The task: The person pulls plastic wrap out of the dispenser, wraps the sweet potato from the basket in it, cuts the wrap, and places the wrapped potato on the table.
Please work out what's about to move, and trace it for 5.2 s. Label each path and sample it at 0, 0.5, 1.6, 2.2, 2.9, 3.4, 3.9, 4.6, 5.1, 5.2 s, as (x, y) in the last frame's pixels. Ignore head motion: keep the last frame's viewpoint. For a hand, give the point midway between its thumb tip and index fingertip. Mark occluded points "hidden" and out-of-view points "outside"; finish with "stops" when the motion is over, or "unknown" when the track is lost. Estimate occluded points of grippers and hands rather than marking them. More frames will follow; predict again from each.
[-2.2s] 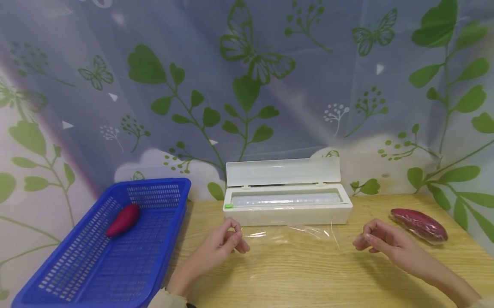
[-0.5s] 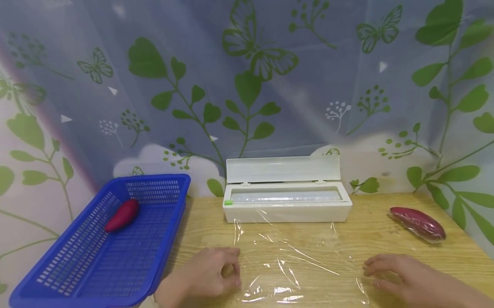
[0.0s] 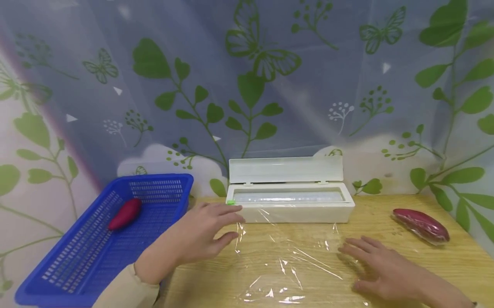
purple-red sweet potato: (126, 214) (126, 214) hidden hidden (131, 207) (132, 210) (133, 211) (133, 211) (138, 201) (139, 198)
left hand: (240, 227) (228, 195) (185, 173) (161, 186) (145, 205) (143, 210) (149, 211) (147, 211) (152, 203) (153, 199)

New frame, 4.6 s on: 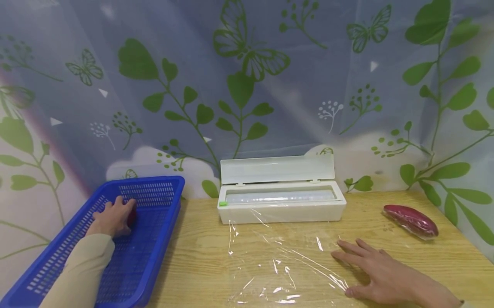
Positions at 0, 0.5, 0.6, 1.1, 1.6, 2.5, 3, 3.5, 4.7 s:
purple-red sweet potato: (123, 216) (128, 205) (129, 202) (133, 192) (140, 185) (169, 183) (184, 187) (197, 193) (247, 212)
left hand: (139, 215) (143, 207) (144, 202) (148, 193) (154, 185) (182, 181) (195, 185) (207, 191) (255, 210)

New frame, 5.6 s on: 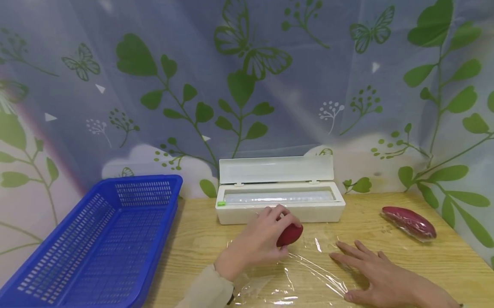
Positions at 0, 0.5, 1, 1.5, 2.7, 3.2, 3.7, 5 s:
purple-red sweet potato: (284, 234) (286, 245) (285, 246) (279, 243) stops
clear plastic wrap sheet: (289, 264) (289, 264) (289, 264) (289, 264) (288, 259) (288, 253) (288, 250) (286, 237)
left hand: (290, 232) (292, 243) (291, 243) (253, 270) (231, 267) (233, 253) (232, 245) (228, 229)
right hand: (332, 267) (332, 267) (331, 267) (334, 268) (346, 293) (347, 288) (346, 287) (342, 237)

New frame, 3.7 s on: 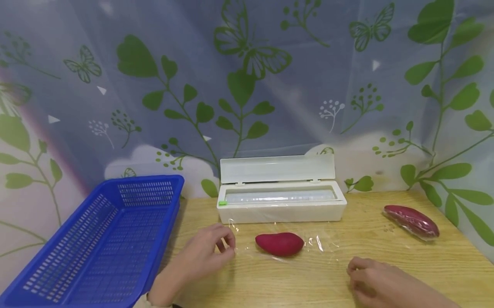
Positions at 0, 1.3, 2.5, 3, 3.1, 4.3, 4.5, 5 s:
purple-red sweet potato: (280, 244) (280, 244) (280, 244) (279, 238) (279, 238) (277, 229) stops
clear plastic wrap sheet: (289, 249) (286, 236) (284, 232) (281, 236) (281, 235) (277, 228) stops
left hand: (233, 245) (229, 229) (234, 216) (273, 235) (274, 235) (269, 226) stops
right hand: (347, 286) (343, 236) (335, 221) (291, 231) (286, 231) (282, 227) stops

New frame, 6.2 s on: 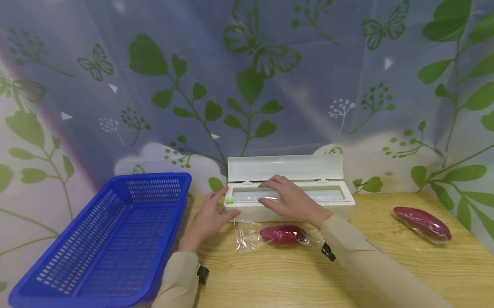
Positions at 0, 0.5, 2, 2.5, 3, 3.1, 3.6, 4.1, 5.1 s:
green slide cutter: (229, 201) (229, 201) (243, 200) (251, 200) (278, 200) (283, 199) (287, 202) (291, 204) (322, 201)
right hand: (259, 193) (238, 197) (249, 201) (256, 202) (281, 201) (286, 201) (280, 202) (284, 202) (315, 202)

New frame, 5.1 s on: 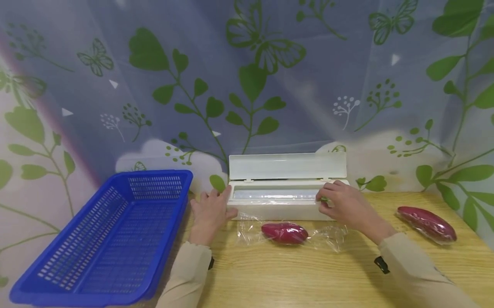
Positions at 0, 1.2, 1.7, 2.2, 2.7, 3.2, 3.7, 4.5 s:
purple-red sweet potato: (286, 233) (286, 233) (286, 233) (286, 233) (286, 233) (286, 233) (286, 230) (287, 244)
clear plastic wrap sheet: (289, 232) (289, 232) (289, 232) (289, 232) (289, 232) (289, 232) (287, 231) (287, 243)
green slide cutter: (324, 200) (331, 199) (345, 199) (348, 200) stops
left hand: (235, 194) (235, 195) (234, 195) (234, 195) (234, 195) (259, 210) (279, 227) (279, 238)
right hand: (317, 201) (323, 201) (336, 202) (340, 202) (345, 201) (341, 213) (299, 232) (293, 241)

